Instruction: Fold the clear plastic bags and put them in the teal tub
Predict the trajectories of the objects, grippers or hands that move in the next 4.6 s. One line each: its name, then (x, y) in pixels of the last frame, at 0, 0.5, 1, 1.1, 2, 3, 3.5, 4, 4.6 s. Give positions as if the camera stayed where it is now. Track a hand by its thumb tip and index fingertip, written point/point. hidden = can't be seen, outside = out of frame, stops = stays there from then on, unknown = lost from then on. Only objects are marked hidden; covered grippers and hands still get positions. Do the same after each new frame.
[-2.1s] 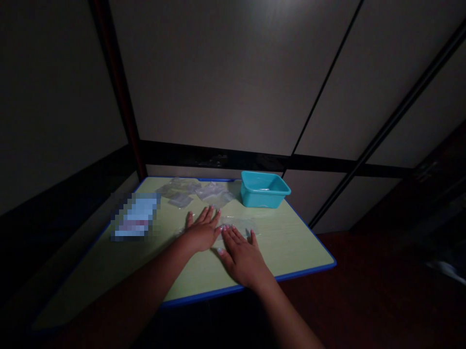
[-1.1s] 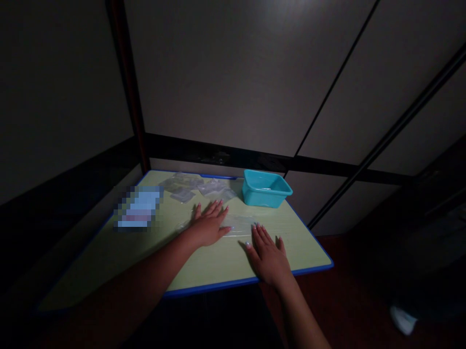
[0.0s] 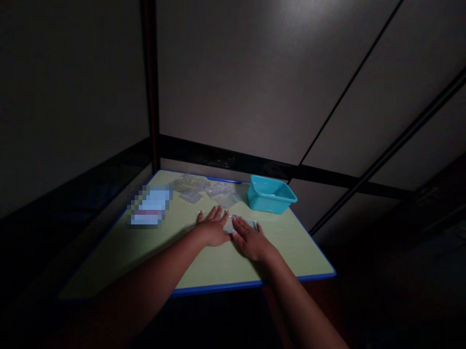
right hand: (233, 233)/(232, 219) (253, 229)/(252, 217) (263, 218)/(262, 218) (261, 219)/(261, 218) (253, 221)/(256, 223) (256, 225)/(257, 231) (258, 222)/(261, 229) stops

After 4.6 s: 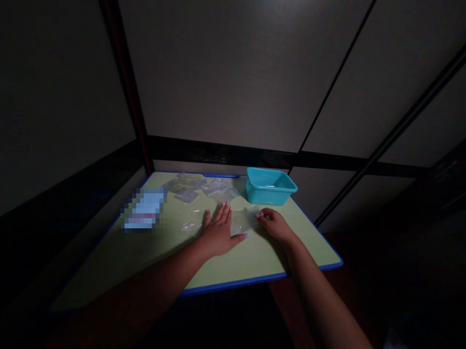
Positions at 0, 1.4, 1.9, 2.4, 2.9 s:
right hand: (257, 215)/(261, 222) (258, 215)/(264, 222) (258, 214)/(265, 220) (258, 210)/(264, 217) (254, 217)/(248, 213)

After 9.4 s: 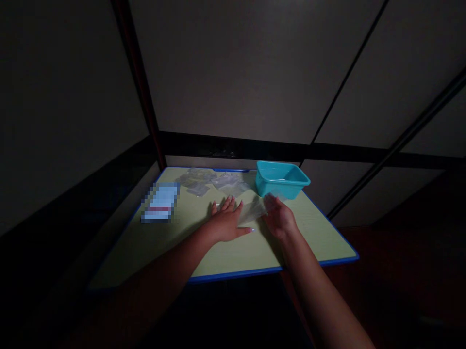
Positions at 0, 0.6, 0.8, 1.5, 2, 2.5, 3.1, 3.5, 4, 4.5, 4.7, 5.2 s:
clear plastic bag: (247, 211) (254, 212) (253, 212) (253, 211) (253, 211) (252, 209) (243, 207) (234, 206) (232, 209) stops
left hand: (254, 230)/(243, 202) (268, 241)/(255, 209) (268, 239)/(255, 211) (270, 242)/(256, 211) (263, 238)/(251, 206) (261, 222)/(252, 203) (248, 190)/(246, 200) (233, 183)/(236, 195) (231, 198)/(231, 202) (231, 198)/(232, 202) (230, 199)/(231, 203) (226, 196)/(224, 206)
right hand: (274, 197)/(268, 193) (271, 197)/(266, 193) (270, 197)/(265, 192) (270, 197)/(265, 192) (271, 196)/(266, 192) (271, 195)/(264, 192) (247, 206)/(249, 187) (240, 221)/(239, 197) (242, 223)/(242, 200) (244, 223)/(243, 202) stops

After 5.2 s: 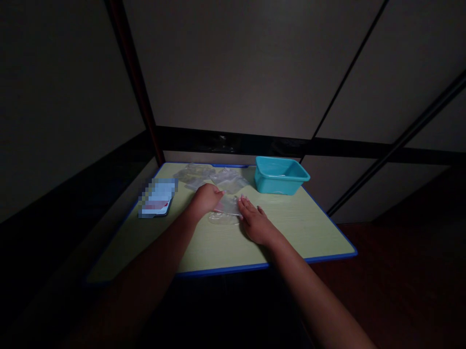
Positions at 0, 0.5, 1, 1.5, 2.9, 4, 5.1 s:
clear plastic bag: (226, 207) (226, 210) (231, 212) (232, 213) (238, 212) stops
left hand: (224, 192)/(221, 202) (221, 200)/(218, 206) (235, 209)/(233, 192) (232, 212)/(233, 197) (239, 220)/(235, 199) (237, 218)/(241, 201) (242, 217)/(242, 201)
right hand: (242, 218)/(237, 200) (240, 220)/(235, 202) (233, 224)/(235, 203) (232, 224)/(235, 203) (237, 216)/(238, 202) (236, 215)/(241, 200) (245, 234)/(247, 215)

